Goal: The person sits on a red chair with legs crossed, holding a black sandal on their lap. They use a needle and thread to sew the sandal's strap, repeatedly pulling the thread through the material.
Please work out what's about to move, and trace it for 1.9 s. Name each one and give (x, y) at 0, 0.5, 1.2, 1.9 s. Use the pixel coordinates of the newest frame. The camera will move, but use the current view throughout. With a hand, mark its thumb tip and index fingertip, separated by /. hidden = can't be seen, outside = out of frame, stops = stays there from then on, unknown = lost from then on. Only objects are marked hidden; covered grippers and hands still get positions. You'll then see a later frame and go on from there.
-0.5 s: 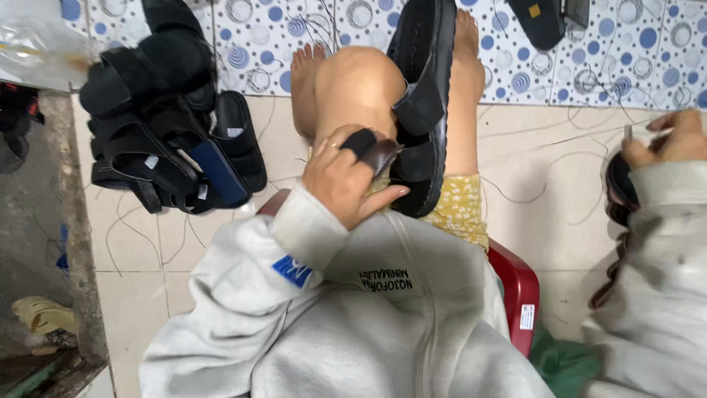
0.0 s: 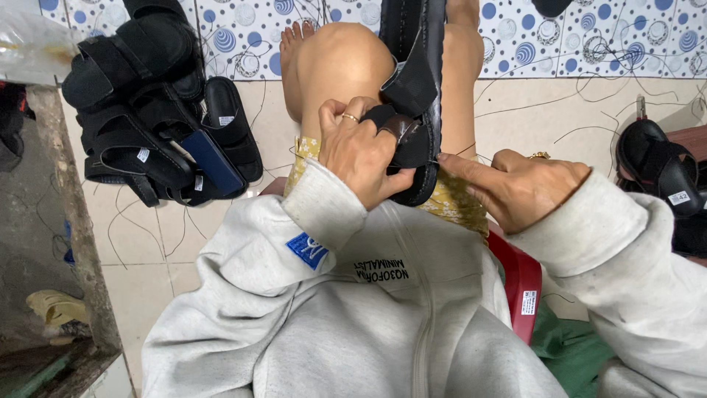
left hand: (409, 159)/(388, 145) (410, 161)/(380, 155) (429, 164)/(389, 146) (399, 200)/(400, 196)
right hand: (474, 187)/(449, 162) (502, 201)/(447, 168) (464, 179)/(445, 148) (432, 192)/(421, 169)

